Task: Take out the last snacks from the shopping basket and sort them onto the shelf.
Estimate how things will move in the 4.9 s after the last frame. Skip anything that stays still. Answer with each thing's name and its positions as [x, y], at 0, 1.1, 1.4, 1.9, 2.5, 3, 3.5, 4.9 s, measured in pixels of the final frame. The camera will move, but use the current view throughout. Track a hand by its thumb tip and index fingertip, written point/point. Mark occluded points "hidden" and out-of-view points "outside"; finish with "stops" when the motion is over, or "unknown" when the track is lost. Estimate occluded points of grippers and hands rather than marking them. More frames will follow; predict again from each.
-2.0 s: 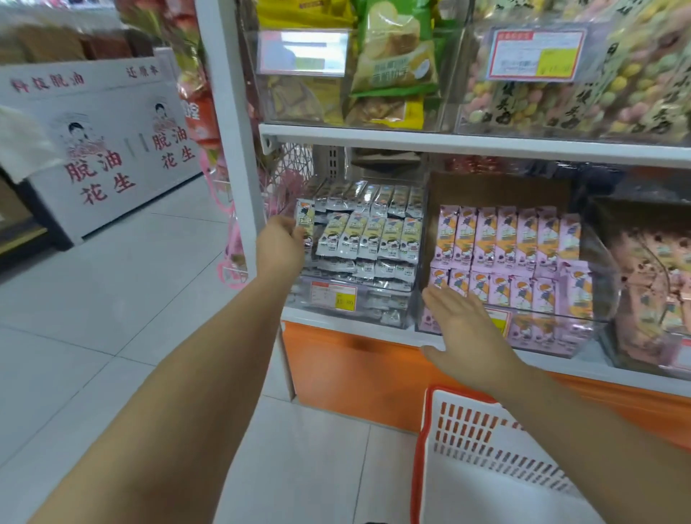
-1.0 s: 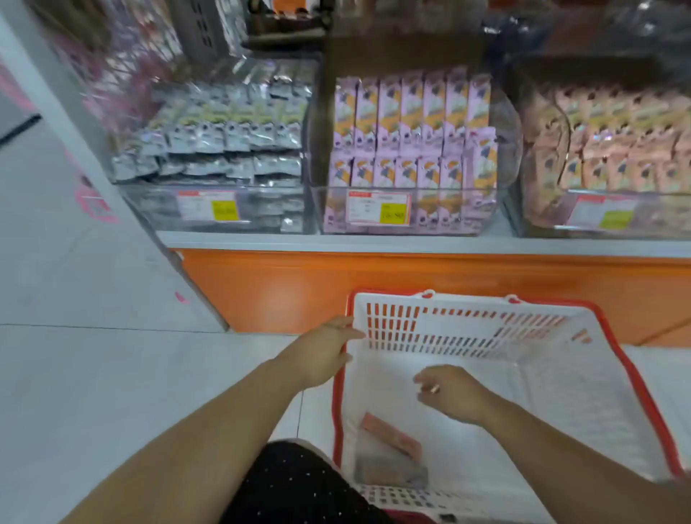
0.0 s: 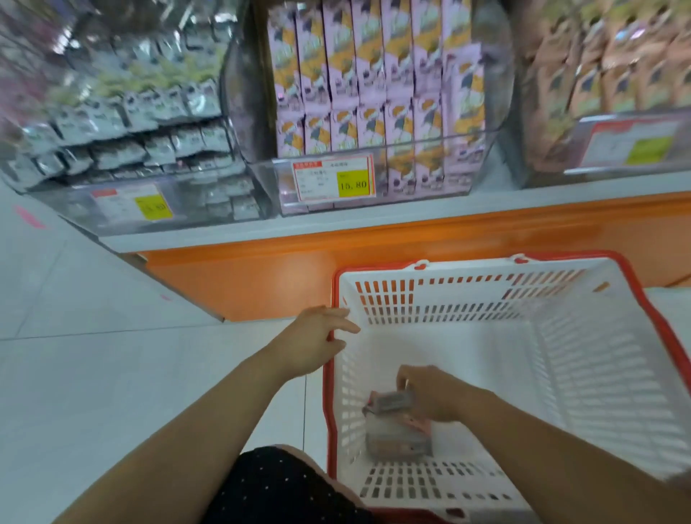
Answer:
silver and green snack packet: [393, 401] outside outside outside hidden hidden hidden hidden
silver and green snack packet: [397, 445] [397, 445] [397, 445] [397, 445] [397, 445] [397, 445] [393, 445] [76, 275]
left hand: [342, 339]/[361, 327] [105, 234]/[58, 179] outside outside [91, 195]/[91, 151] [340, 338]/[350, 292] [343, 341]/[359, 298] [133, 269]/[133, 253]
right hand: [403, 405]/[397, 390] [96, 276]/[97, 239] [192, 212]/[216, 143] [235, 236]/[228, 145] [270, 246]/[246, 202] [426, 395]/[426, 386] [393, 445]/[401, 442] [167, 310]/[117, 256]

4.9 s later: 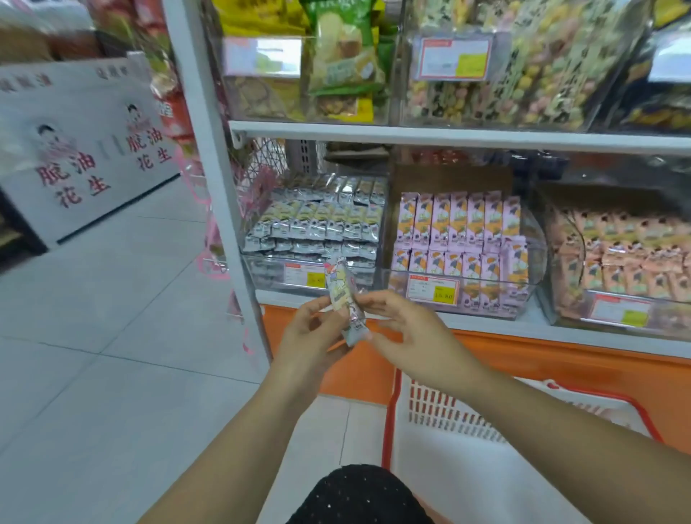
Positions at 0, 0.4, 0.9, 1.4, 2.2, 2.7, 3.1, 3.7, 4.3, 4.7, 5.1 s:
silver and green snack packet: [345, 301] [263, 236] [259, 200] hidden hidden hidden hidden hidden hidden hidden hidden
peach-orange snack packet: [429, 512] [429, 512] [429, 512] [429, 512] [429, 512] [429, 512] [426, 504] [507, 394] [678, 334] outside outside
left hand: [346, 308]/[343, 300] [276, 256]/[278, 243] [246, 216]/[250, 202] [248, 216]/[253, 206] [342, 265]/[346, 254] [408, 413]/[414, 381] [407, 426]/[418, 395] [486, 388]/[489, 366] [672, 332]/[638, 311] outside/[689, 268] outside
right hand: [360, 332]/[348, 299] [329, 267]/[320, 230] [349, 269]/[363, 217] [351, 266]/[360, 216] [381, 285]/[374, 267] [460, 498]/[455, 495] outside/[427, 514] [517, 397]/[520, 387] outside outside outside

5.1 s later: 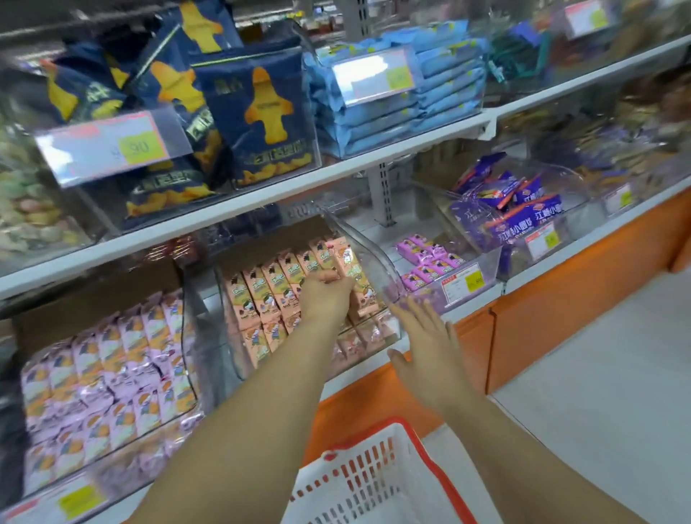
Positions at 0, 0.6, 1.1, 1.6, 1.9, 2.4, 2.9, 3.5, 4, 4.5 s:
peach-orange snack packet: [354, 276] [370, 288] stops
left hand: [351, 275]/[341, 274] [370, 293]/[356, 276] [289, 333]/[297, 308] [102, 459]/[117, 425] [105, 463]/[120, 430] [130, 377]/[124, 328] [141, 374]/[124, 331] [109, 401]/[81, 358] [108, 400]/[91, 353] [226, 342]/[226, 303]
right hand: [387, 341]/[389, 292] [384, 341]/[387, 292] [306, 366]/[290, 346] [129, 432]/[127, 390] [142, 402]/[169, 369] [164, 353]/[136, 316] [153, 352]/[129, 310] [116, 400]/[90, 366] [106, 379]/[90, 353] [251, 323]/[245, 284]

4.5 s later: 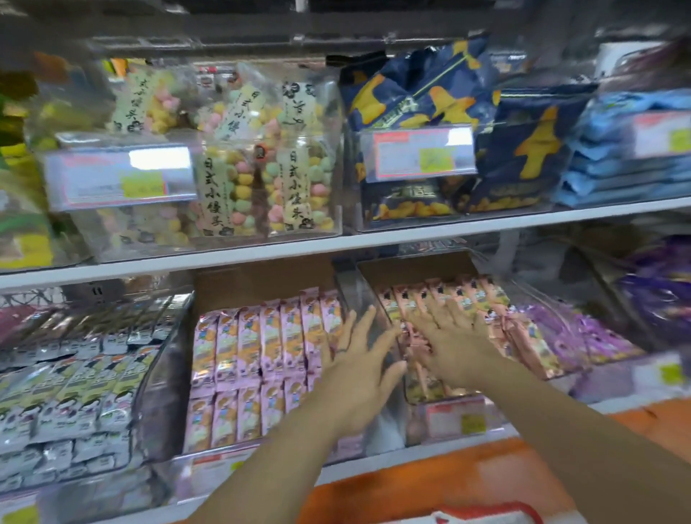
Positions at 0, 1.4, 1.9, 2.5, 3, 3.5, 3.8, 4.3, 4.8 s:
left hand: [405, 359]/[403, 319] [474, 351]/[488, 319] unknown
right hand: [407, 345]/[404, 303] [542, 332]/[515, 325] unknown

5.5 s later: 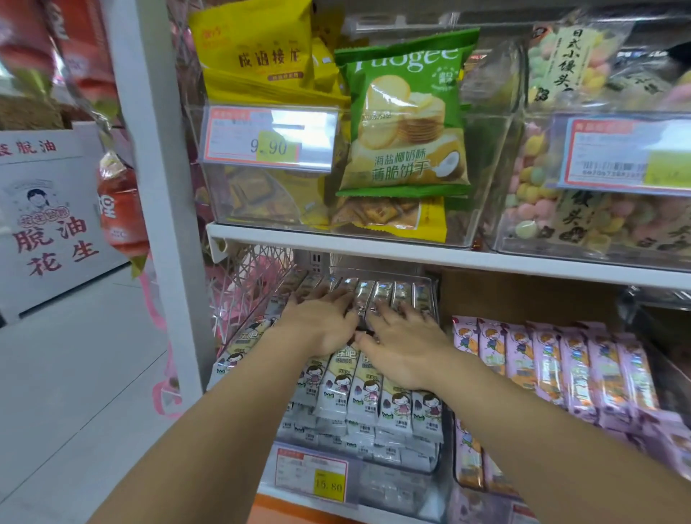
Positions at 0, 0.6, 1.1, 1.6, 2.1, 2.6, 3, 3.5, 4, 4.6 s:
left hand: [356, 305]/[354, 287] [338, 312]/[334, 291] [326, 306]/[324, 285] [338, 349]/[337, 322] outside outside outside outside outside outside
right hand: [356, 329]/[364, 305] [354, 333]/[362, 306] [336, 331]/[341, 299] [337, 409]/[342, 336] outside outside outside outside outside outside

